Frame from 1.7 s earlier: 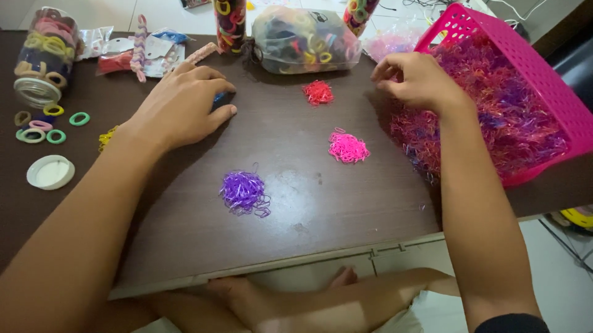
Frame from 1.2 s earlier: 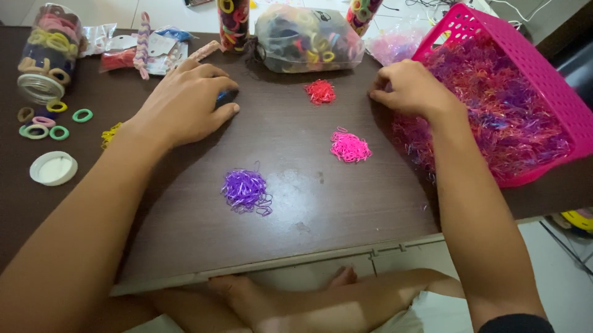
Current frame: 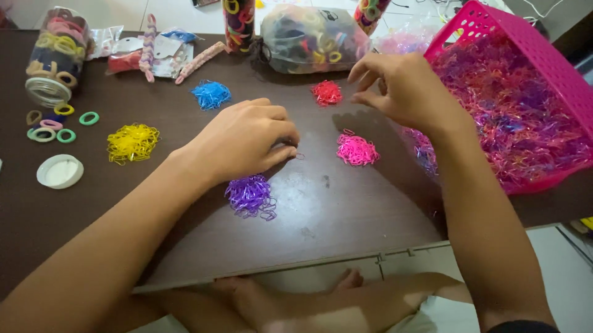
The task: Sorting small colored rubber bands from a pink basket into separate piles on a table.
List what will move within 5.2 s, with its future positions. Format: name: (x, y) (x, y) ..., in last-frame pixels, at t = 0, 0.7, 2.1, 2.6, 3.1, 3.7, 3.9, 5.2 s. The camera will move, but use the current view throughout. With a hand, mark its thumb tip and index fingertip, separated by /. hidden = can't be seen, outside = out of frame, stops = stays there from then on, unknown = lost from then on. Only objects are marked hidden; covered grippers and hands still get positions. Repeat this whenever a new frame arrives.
left hand: (297, 154)/(293, 148) (291, 132)/(285, 132) (217, 36)/(207, 29) (221, 41)/(216, 39) (222, 43)/(216, 41) (221, 47)/(215, 45) (223, 50)/(216, 48) (287, 129)/(289, 95)
right hand: (356, 102)/(352, 82) (304, 129)/(309, 118) (403, 90)/(403, 91) (423, 85)/(423, 84) (421, 104)/(416, 101) (428, 96)/(425, 96) (430, 95)/(423, 96) (325, 110)/(324, 109)

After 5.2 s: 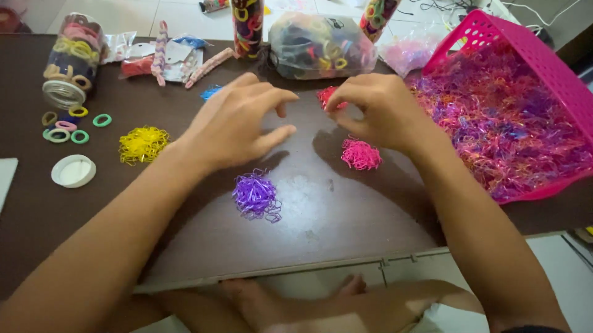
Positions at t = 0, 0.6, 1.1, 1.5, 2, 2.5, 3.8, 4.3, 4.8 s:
left hand: (293, 131)/(295, 99) (237, 124)/(245, 116) (197, 90)/(170, 82) (284, 138)/(274, 135) (280, 140)/(273, 137) (280, 140)/(272, 136) (211, 68)/(205, 70) (269, 104)/(270, 87) (282, 138)/(279, 130)
right hand: (331, 114)/(329, 112) (308, 125)/(313, 110) (409, 76)/(408, 69) (429, 89)/(425, 92) (411, 81)/(410, 72) (406, 81)/(408, 77) (368, 60)/(371, 60) (420, 81)/(413, 80) (409, 99)/(406, 98)

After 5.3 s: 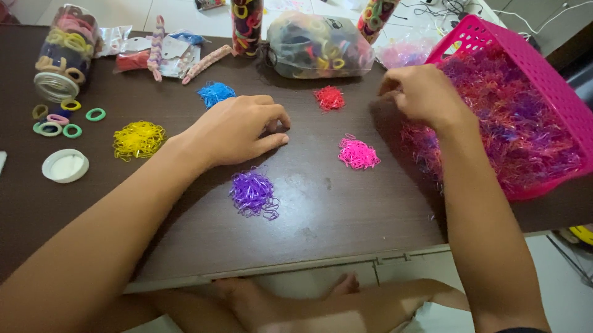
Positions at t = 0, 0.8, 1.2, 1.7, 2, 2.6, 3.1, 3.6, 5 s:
right hand: (398, 96)/(387, 91) (343, 88)/(345, 80) (413, 68)/(414, 69) (431, 94)/(427, 88) (426, 79)/(421, 76) (393, 100)/(381, 100) (386, 90)/(378, 82) (417, 85)/(414, 80) (403, 82)/(408, 83)

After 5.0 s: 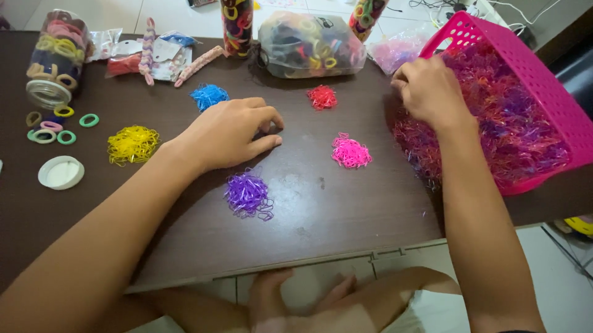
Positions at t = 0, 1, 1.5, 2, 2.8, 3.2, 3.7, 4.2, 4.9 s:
small purple rubber band: hidden hidden (304, 144) (285, 155) (274, 173) (268, 168) (268, 174) (266, 165) hidden
left hand: (279, 140)/(278, 130) (277, 141)/(272, 132) (301, 150)/(297, 145) (281, 155)/(278, 158) (271, 172)/(268, 177) (267, 165)/(259, 169) (268, 173)/(259, 172) (268, 172)/(256, 169) (287, 163)/(278, 156)
right hand: (394, 81)/(400, 82) (372, 97)/(377, 92) (308, 130)/(313, 132) (353, 79)/(351, 77) (401, 101)/(403, 97) (414, 93)/(406, 93) (414, 87)/(415, 83) (396, 85)/(408, 84) (398, 79)/(413, 88)

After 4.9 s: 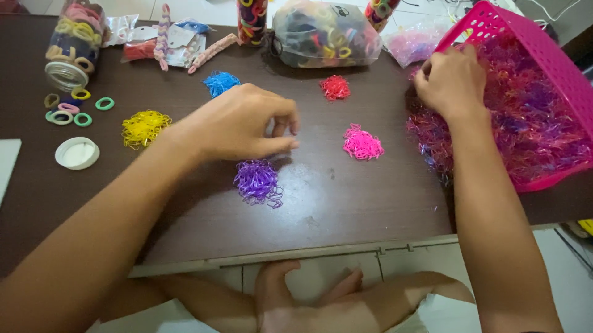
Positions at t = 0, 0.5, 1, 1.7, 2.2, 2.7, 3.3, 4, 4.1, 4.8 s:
small purple rubber band: hidden hidden hidden (333, 110) (247, 114) (247, 114) hidden hidden hidden hidden
right hand: (413, 71)/(429, 80) (402, 84)/(409, 83) (388, 90)/(399, 87) (333, 109)/(336, 110) (356, 93)/(359, 89) (367, 90)/(369, 87) (371, 90)/(372, 86) (392, 72)/(396, 74) (400, 64)/(407, 68) (425, 88)/(419, 87)

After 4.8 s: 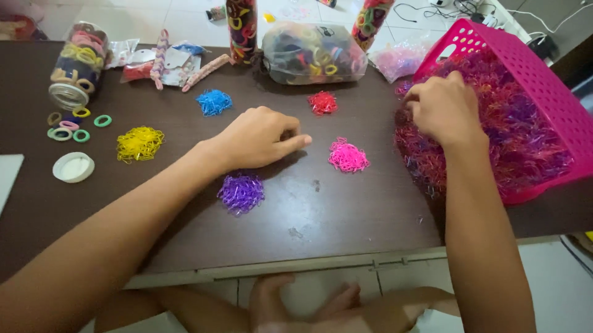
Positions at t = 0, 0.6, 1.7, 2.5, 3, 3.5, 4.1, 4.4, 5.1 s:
left hand: (308, 140)/(286, 146) (299, 144)/(288, 152) (299, 154)/(291, 152) (297, 156)/(290, 155) (297, 154)/(290, 153) (303, 144)/(303, 128) (303, 148)/(300, 140) stops
right hand: (411, 101)/(406, 100) (404, 102)/(412, 100) (409, 94)/(418, 106) (380, 104)/(385, 98) (387, 106)/(392, 100) (330, 123)/(330, 116) (411, 95)/(418, 94) (411, 96)/(408, 88) (414, 86)/(419, 75)

